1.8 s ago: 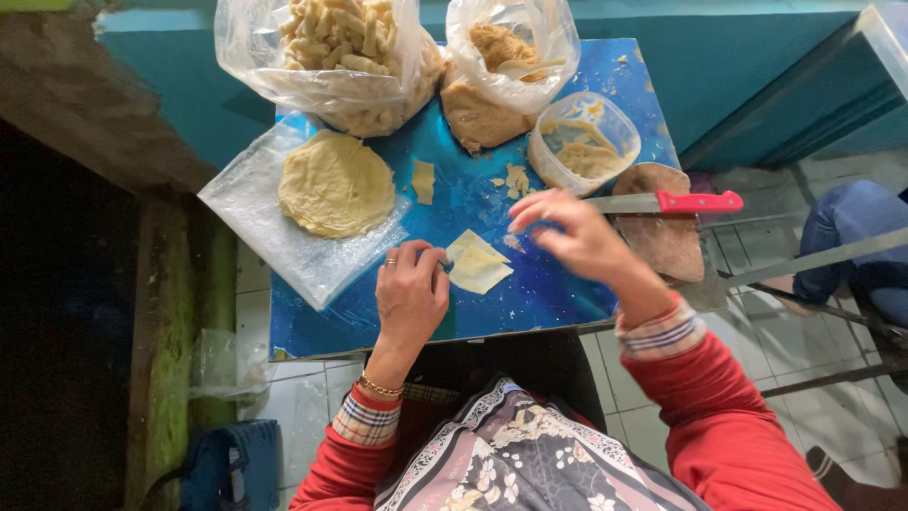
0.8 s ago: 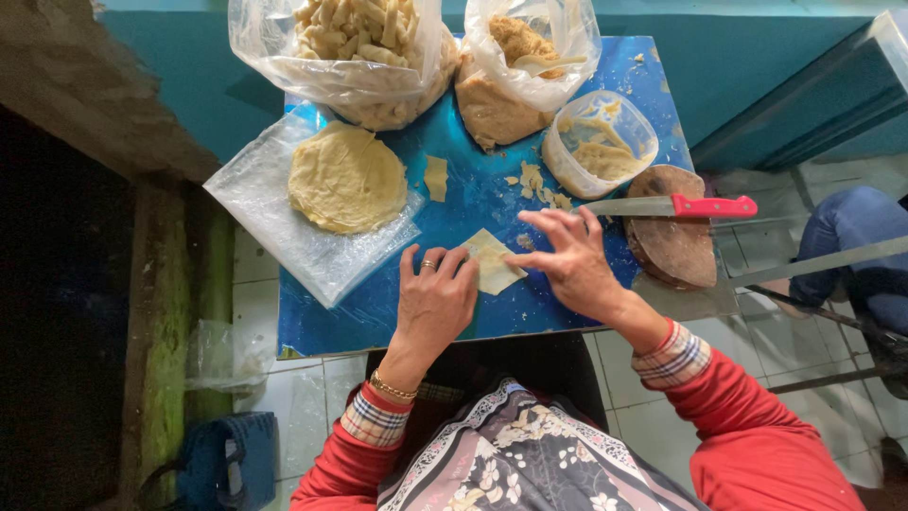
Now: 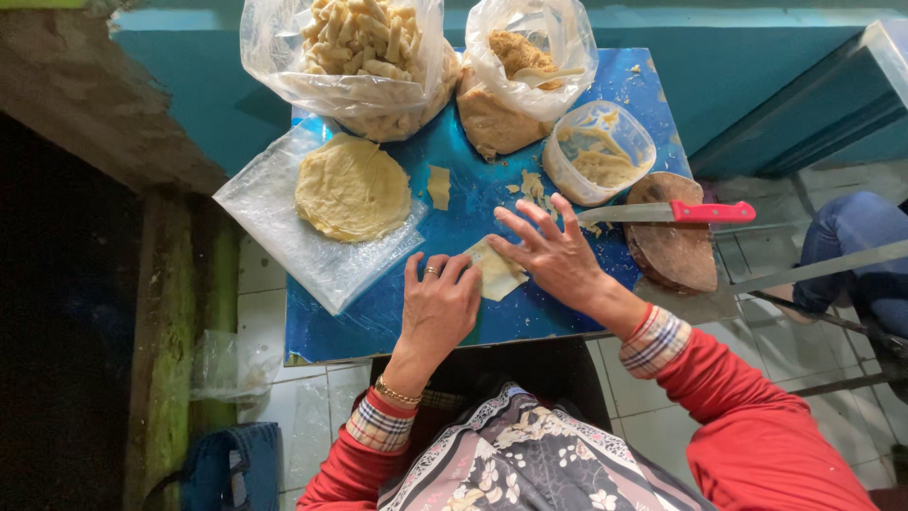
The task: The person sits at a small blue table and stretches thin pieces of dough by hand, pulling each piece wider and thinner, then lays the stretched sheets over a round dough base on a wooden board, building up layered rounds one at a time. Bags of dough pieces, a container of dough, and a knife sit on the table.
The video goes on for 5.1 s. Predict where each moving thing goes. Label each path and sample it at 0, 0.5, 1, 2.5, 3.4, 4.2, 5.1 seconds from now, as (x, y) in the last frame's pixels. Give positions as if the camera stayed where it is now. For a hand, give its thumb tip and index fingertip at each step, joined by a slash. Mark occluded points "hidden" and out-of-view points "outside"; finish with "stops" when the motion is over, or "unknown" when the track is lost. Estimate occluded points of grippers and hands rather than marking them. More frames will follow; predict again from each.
small square dough wrapper: (495, 270) (495, 272) (495, 272) (495, 272) (489, 269) (486, 270) (491, 305)
pale plastic spoon: (542, 75) (534, 81) (550, 72) (509, 257) (540, 66) stops
left hand: (474, 283)/(476, 270) (476, 278)/(477, 272) (470, 279)/(476, 264) (473, 296)/(478, 280) (468, 286)/(461, 282) (474, 292)/(470, 277) (488, 320)/(484, 314)
right hand: (521, 248)/(493, 236) (542, 92)/(557, 82) (553, 62)/(556, 65) (537, 259)/(534, 255) (516, 284)/(526, 277) (491, 304)/(491, 284) (493, 309)/(500, 302)

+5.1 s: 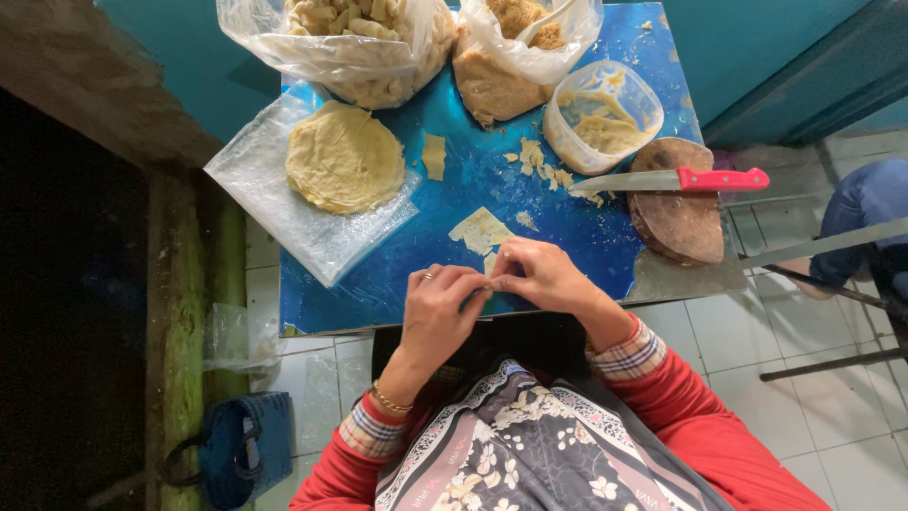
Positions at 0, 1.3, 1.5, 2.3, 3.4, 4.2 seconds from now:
pale plastic spoon: (541, 26) (541, 26) (541, 26) (541, 26) (532, 37) (564, 20)
left hand: (487, 293)/(484, 287) (490, 286)/(488, 284) (489, 280)/(485, 280) (487, 269)/(483, 268) (467, 255)/(460, 250) (464, 254)/(462, 237)
right hand: (493, 283)/(500, 275) (498, 279)/(504, 272) (501, 287)/(504, 279) (496, 276)/(494, 259) (529, 49)/(545, 40) outside/(586, 3)

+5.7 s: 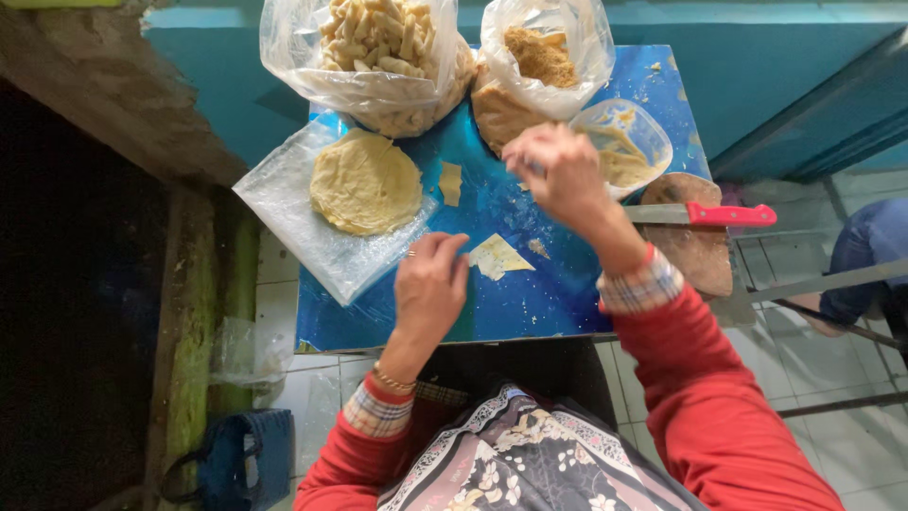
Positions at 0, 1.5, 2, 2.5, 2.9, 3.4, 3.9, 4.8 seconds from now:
small angular dough wrapper: (498, 257) (496, 264) (506, 273) (497, 276) (481, 271) (498, 280) (522, 269) (506, 274)
left hand: (464, 260)/(462, 240) (474, 251)/(473, 229) (500, 293)/(497, 262) (479, 283)/(480, 263) (469, 279)/(469, 250) (493, 286)/(491, 270) (509, 259)/(509, 253) (482, 284)/(492, 262)
right hand: (517, 166)/(515, 163) (593, 191)/(608, 175) (534, 255)/(518, 241) (518, 261)/(490, 247) (514, 263)/(489, 247) (521, 271)/(513, 230) (532, 267)/(537, 221) (536, 264)/(502, 249)

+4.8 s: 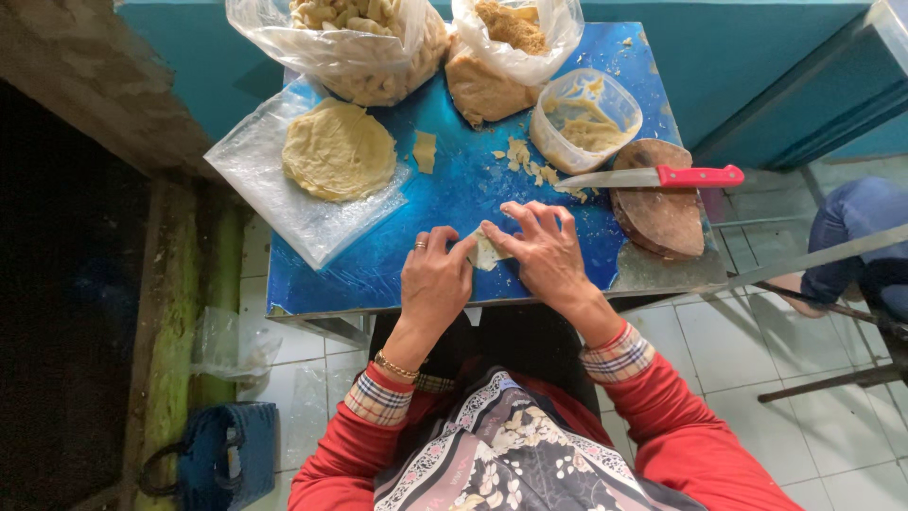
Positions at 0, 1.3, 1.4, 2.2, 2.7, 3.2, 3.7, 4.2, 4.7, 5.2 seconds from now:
pale plastic spoon: hidden hidden hidden hidden (532, 40) (508, 242) (504, 250) (539, 154) hidden hidden
left hand: (463, 261)/(472, 238) (464, 282)/(469, 269) (464, 285)/(469, 272) (468, 284)/(470, 275) (465, 278)/(467, 270) (469, 275)/(477, 253) (481, 282)/(490, 257) (459, 273)/(454, 258) (470, 269)/(464, 266) (466, 264)/(463, 260)
right hand: (517, 241)/(483, 225) (513, 7)/(509, 4) (508, 10)/(497, 6) (524, 42)/(522, 49) (563, 23)/(556, 29) (541, 222)/(535, 222) (528, 242)/(524, 238) (582, 139)/(572, 143) (543, 137)/(541, 140) (522, 272)/(529, 262)

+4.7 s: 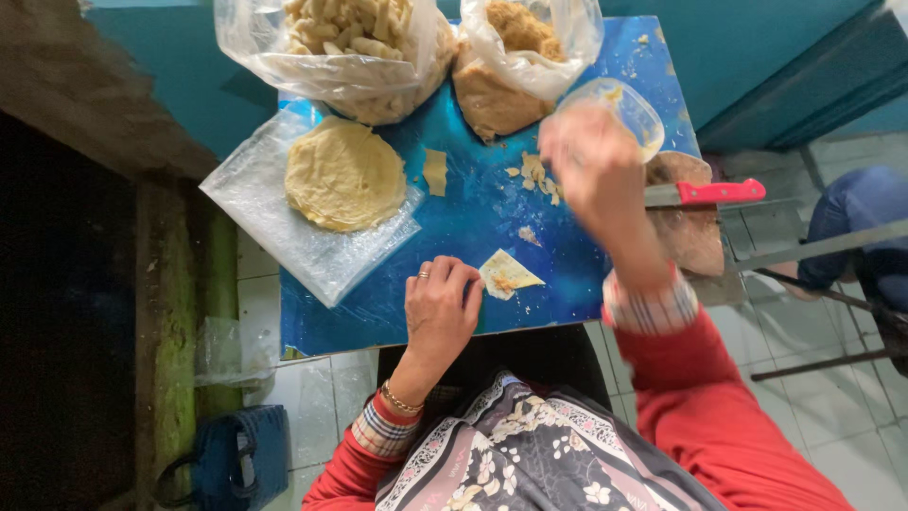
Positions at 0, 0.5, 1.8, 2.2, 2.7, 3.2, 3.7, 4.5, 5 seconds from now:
small angular dough wrapper: (506, 274) (504, 272) (507, 273) (502, 273) (496, 263) (496, 265) (499, 269) (502, 265) (493, 217)
left hand: (481, 282)/(474, 280) (476, 276)/(473, 274) (488, 288)/(490, 278) (490, 299)/(493, 283) (486, 276)/(483, 276) (487, 289)/(488, 280) (488, 278)/(481, 272) (490, 273)/(489, 271) (440, 259)/(450, 247)
right hand: (557, 150)/(555, 153) (533, 283)/(540, 273) (537, 282)/(540, 272) (512, 299)/(512, 277) (498, 280)/(505, 272) (500, 282)/(502, 274) (504, 294)/(504, 283) (509, 279)/(504, 260) (496, 223)/(492, 207)

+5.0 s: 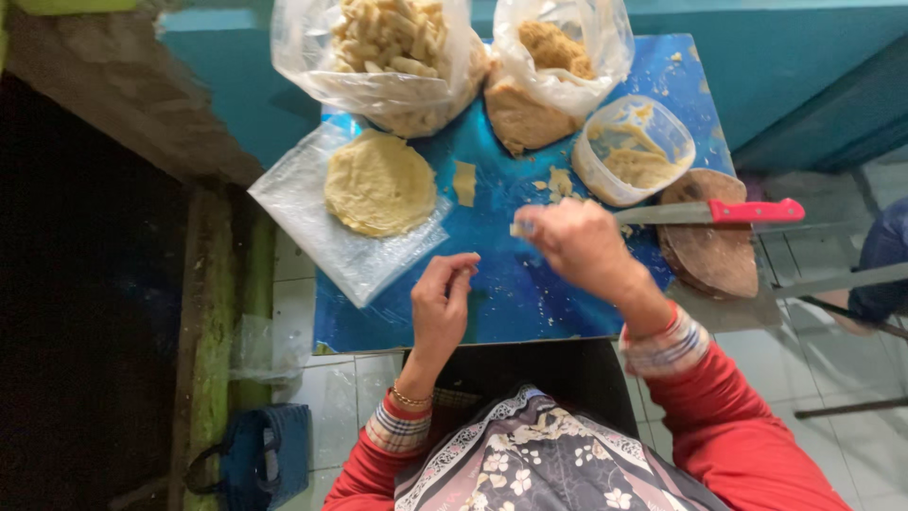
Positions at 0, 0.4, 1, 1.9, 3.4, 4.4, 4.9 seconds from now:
stack of round dough sheets: (379, 185) (379, 185) (379, 185) (388, 178) (527, 222) (492, 207) (510, 193)
small rectangular dough scrap: (464, 182) (464, 182) (500, 249) hidden hidden hidden hidden
left hand: (465, 267)/(475, 257) (471, 264)/(472, 252) (487, 245)/(488, 232) (385, 174)/(330, 151) (506, 187)/(488, 136) (474, 170)/(495, 170) (505, 217)/(507, 168)
right hand: (522, 234)/(518, 219) (460, 132)/(469, 128) (521, 234)/(500, 236) (500, 198)/(498, 179) (543, 150)/(533, 128) (493, 231)/(498, 212) (502, 201)/(503, 191)

